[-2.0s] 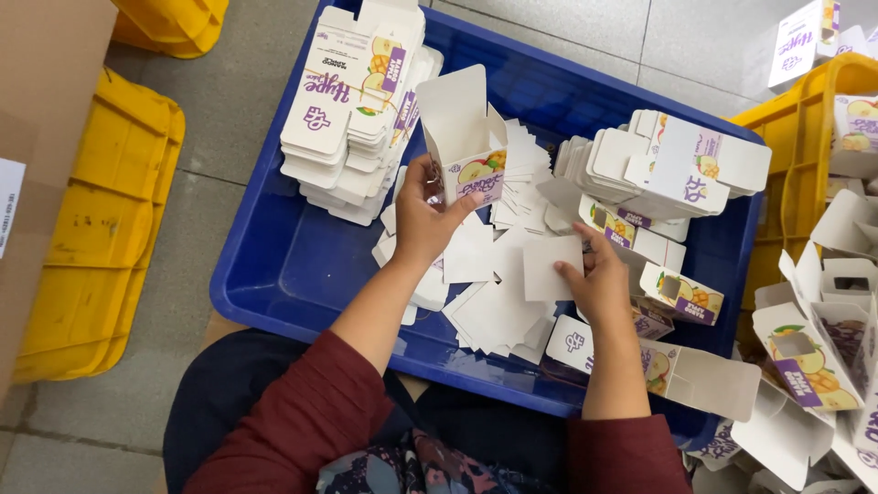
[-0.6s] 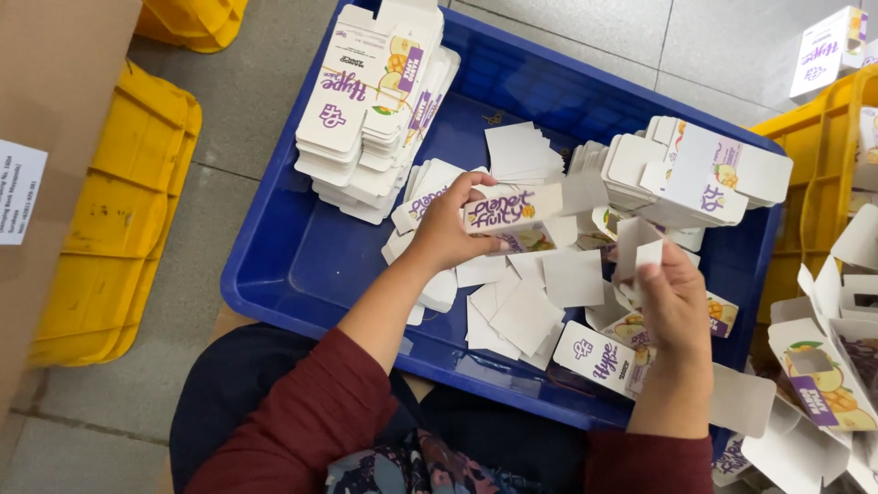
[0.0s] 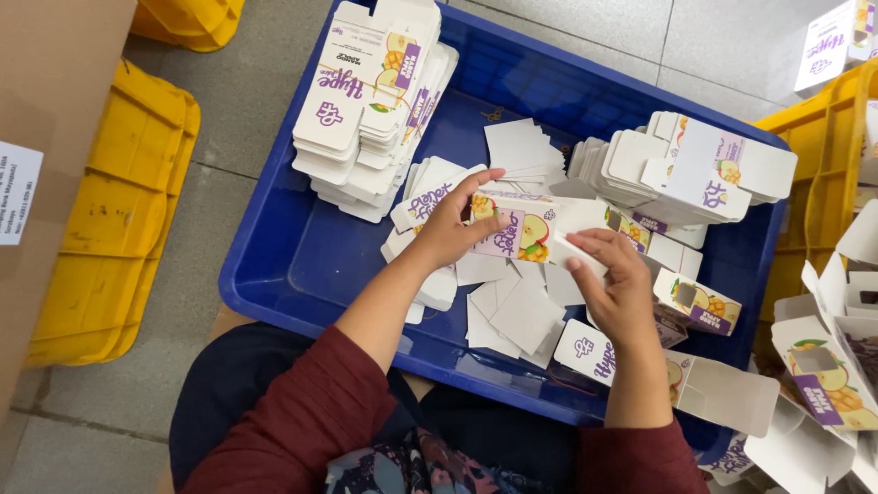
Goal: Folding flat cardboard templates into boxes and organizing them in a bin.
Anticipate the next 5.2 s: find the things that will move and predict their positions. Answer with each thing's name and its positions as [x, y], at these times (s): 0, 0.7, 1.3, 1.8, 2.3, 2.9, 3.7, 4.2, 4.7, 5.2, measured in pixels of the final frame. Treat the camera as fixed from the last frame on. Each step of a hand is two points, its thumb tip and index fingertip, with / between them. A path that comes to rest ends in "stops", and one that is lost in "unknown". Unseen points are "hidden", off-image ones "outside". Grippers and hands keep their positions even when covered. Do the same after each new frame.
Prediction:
white and purple fruit-print carton: [519, 228] [522, 238] [519, 244] [522, 248] [521, 251] [522, 255] [519, 252] [588, 222] [692, 257] [685, 246]
white insert card: [579, 252] [566, 268] hidden hidden hidden hidden hidden hidden hidden hidden
left hand: [514, 229]/[506, 178] [508, 213]/[509, 188] [508, 219]/[511, 200] [507, 218]/[512, 205] [507, 219]/[515, 209] [512, 221]/[521, 210] [510, 217]/[512, 213] [541, 260]/[539, 218] [500, 211]/[492, 183] [494, 204]/[485, 175]
right hand: [568, 258]/[570, 237] [556, 279]/[556, 251] [540, 283]/[546, 256] [552, 271]/[556, 263] [534, 268]/[537, 273] [532, 273]/[535, 281] [523, 281]/[518, 266] [556, 254]/[595, 227] [710, 285]/[721, 243] [697, 285]/[721, 226]

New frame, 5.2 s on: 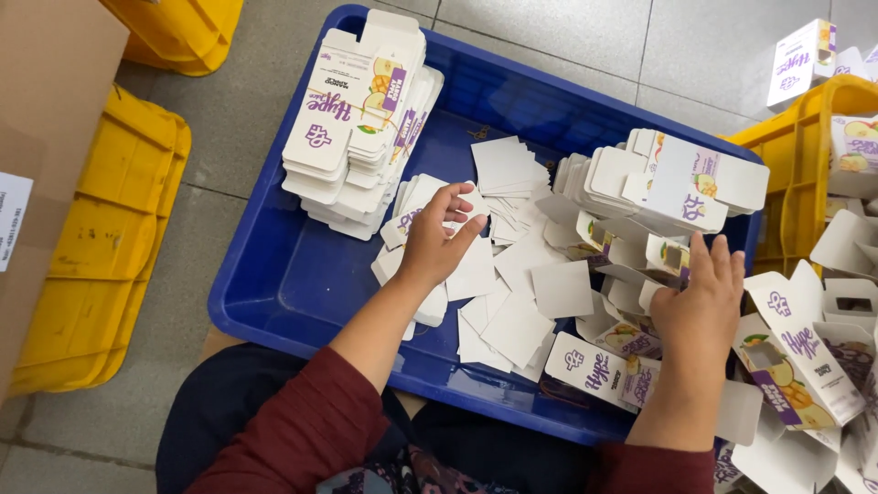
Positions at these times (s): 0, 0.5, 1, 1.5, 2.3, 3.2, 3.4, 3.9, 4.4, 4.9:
white and purple fruit-print carton: [410, 224] [410, 224] [442, 244] [471, 215] [528, 262] [559, 264] [557, 267] [527, 297] [520, 301] [515, 299]
left hand: [483, 219]/[473, 191] [463, 235]/[452, 201] [420, 280]/[434, 213] [477, 256]/[444, 160] [502, 266]/[509, 190] [530, 319]/[535, 199] [527, 276]/[534, 206] [522, 287]/[521, 254] [526, 283]/[527, 266] [529, 285]/[517, 241]
right hand: [682, 294]/[702, 236] [480, 334]/[465, 283] [481, 357]/[475, 314] [508, 275]/[528, 231] [550, 261]/[596, 210] [562, 286]/[590, 230] [554, 296]/[584, 233] [550, 282]/[551, 276] [574, 259]/[627, 219] [571, 267]/[574, 242]

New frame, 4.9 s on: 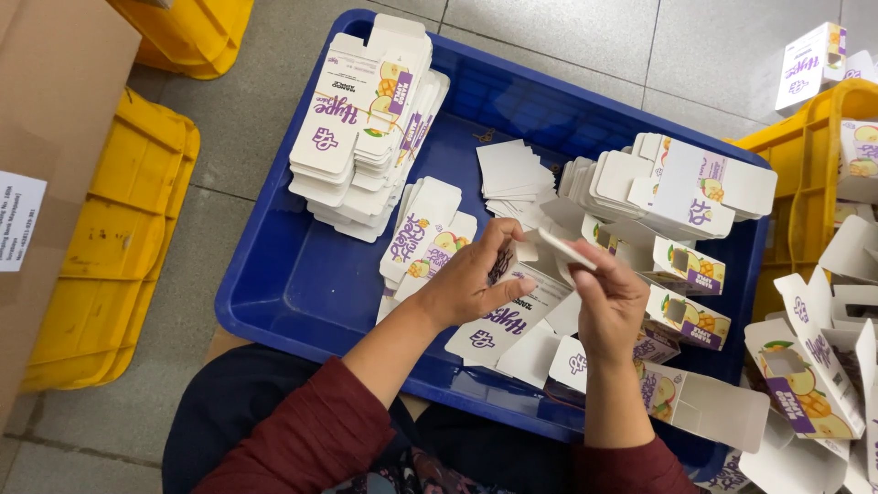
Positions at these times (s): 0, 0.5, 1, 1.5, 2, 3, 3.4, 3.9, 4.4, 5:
white and purple fruit-print carton: [514, 302] [512, 300] [510, 299] [507, 296] [505, 298] [506, 308] [504, 307] [505, 305] [499, 292] [563, 261]
left hand: [532, 287]/[520, 243] [527, 284]/[518, 238] [523, 280]/[520, 237] [521, 277]/[522, 234] [517, 269]/[527, 237] [516, 274]/[531, 253] [512, 266]/[528, 251] [514, 266]/[530, 250] [503, 240]/[513, 233] [524, 327]/[522, 205]
right hand: [575, 269]/[578, 245] [553, 274]/[560, 259] [549, 278]/[554, 266] [550, 277]/[548, 263] [535, 286]/[538, 252] [562, 284]/[563, 276] [545, 293]/[558, 271] [545, 293]/[554, 275] [553, 289]/[555, 242] [550, 279]/[561, 264]

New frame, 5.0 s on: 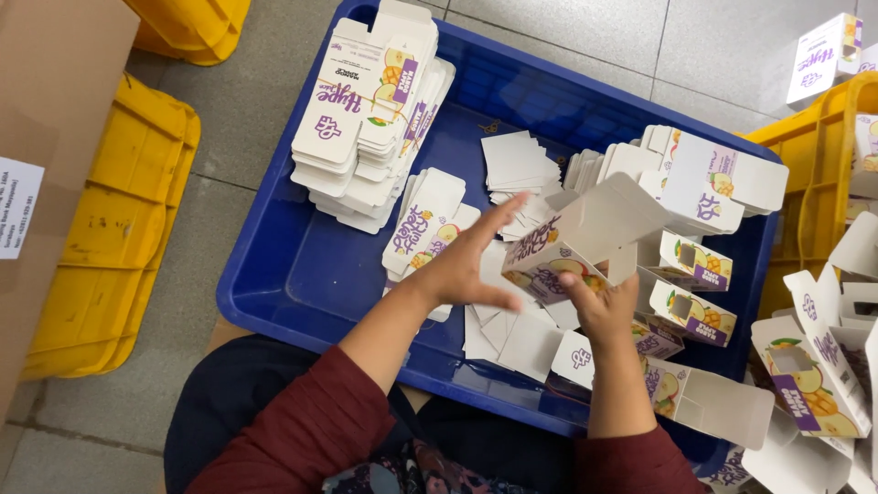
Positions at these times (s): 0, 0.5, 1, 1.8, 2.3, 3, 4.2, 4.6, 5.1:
white and purple fruit-print carton: [565, 254] [503, 180] [510, 185] [508, 180] [515, 186] [518, 188] [519, 188] [519, 191] [525, 217]
white insert card: hidden [495, 283] [489, 287] [575, 247] [587, 232] [580, 239] [564, 235] [568, 240] [564, 274]
left hand: [525, 321]/[525, 196] [510, 226]/[484, 182] [509, 227]/[485, 181] [510, 223]/[485, 181] [514, 227]/[488, 181] [515, 231]/[489, 184] [515, 231]/[488, 184] [514, 232]/[490, 185] [481, 217]/[494, 206]
right hand: [552, 272]/[563, 257] [530, 281]/[534, 254] [498, 327]/[481, 256] [533, 261]/[579, 200] [572, 271]/[583, 205] [588, 267]/[568, 226] [564, 253]/[566, 249] [571, 243]/[585, 213] [571, 248]/[561, 229]

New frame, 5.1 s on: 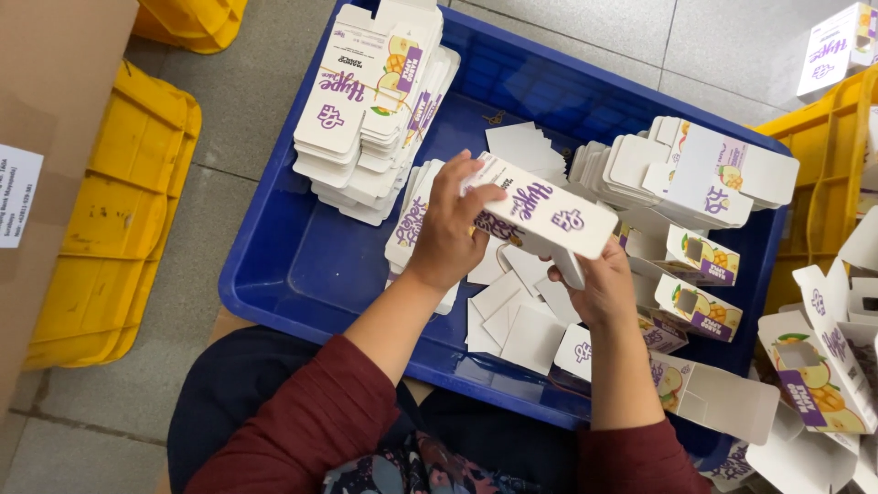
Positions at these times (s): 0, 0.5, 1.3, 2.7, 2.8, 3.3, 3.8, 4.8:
white and purple fruit-print carton: [531, 210] [543, 220] [530, 236] [535, 248] [533, 247] [529, 251] [544, 250] [547, 241]
white insert card: [569, 268] [581, 279] [586, 244] hidden hidden hidden hidden hidden
left hand: [486, 209]/[500, 198] [509, 238]/[492, 196] [494, 258]/[506, 189] [504, 264]/[516, 210] [504, 265]/[516, 210] [510, 270]/[523, 205] [519, 273]/[528, 200] [511, 272]/[508, 206]
right hand: [577, 242]/[567, 222] [580, 256]/[580, 224] [556, 275]/[561, 237] [562, 285]/[584, 250] [561, 287]/[586, 250] [539, 274]/[563, 259] [555, 270]/[577, 251] [559, 259]/[579, 254]

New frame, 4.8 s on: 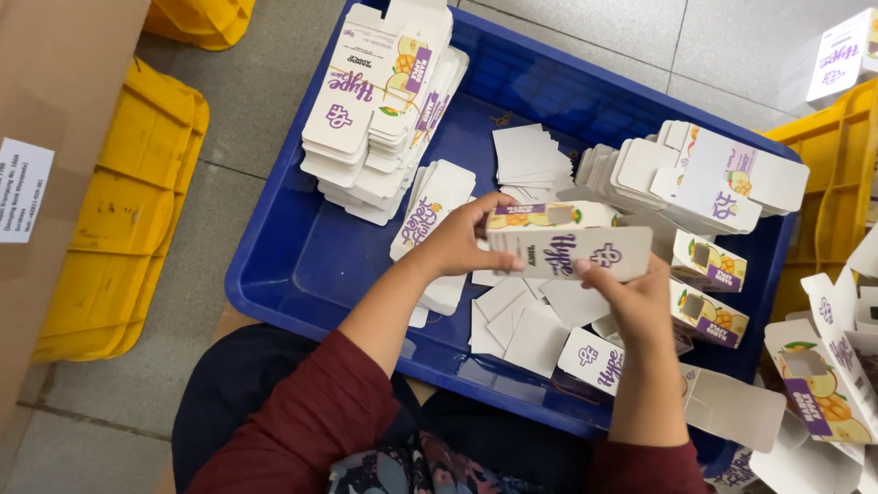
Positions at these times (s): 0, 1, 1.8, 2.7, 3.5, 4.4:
white and purple fruit-print carton: [556, 243] [516, 167] stops
white and purple fruit-print carton: [434, 214] [462, 226] [482, 296] [484, 255] [509, 278] [494, 338]
left hand: [519, 273]/[517, 208] [480, 270]/[444, 185] [443, 273]/[487, 277] [471, 244]/[468, 255] [511, 285]/[478, 205] [506, 318]/[512, 286]
right hand: [567, 261]/[587, 257] [510, 278]/[519, 238] [516, 308]/[537, 262] [502, 385]/[488, 370] [497, 290]/[571, 237] [550, 288]/[595, 245]

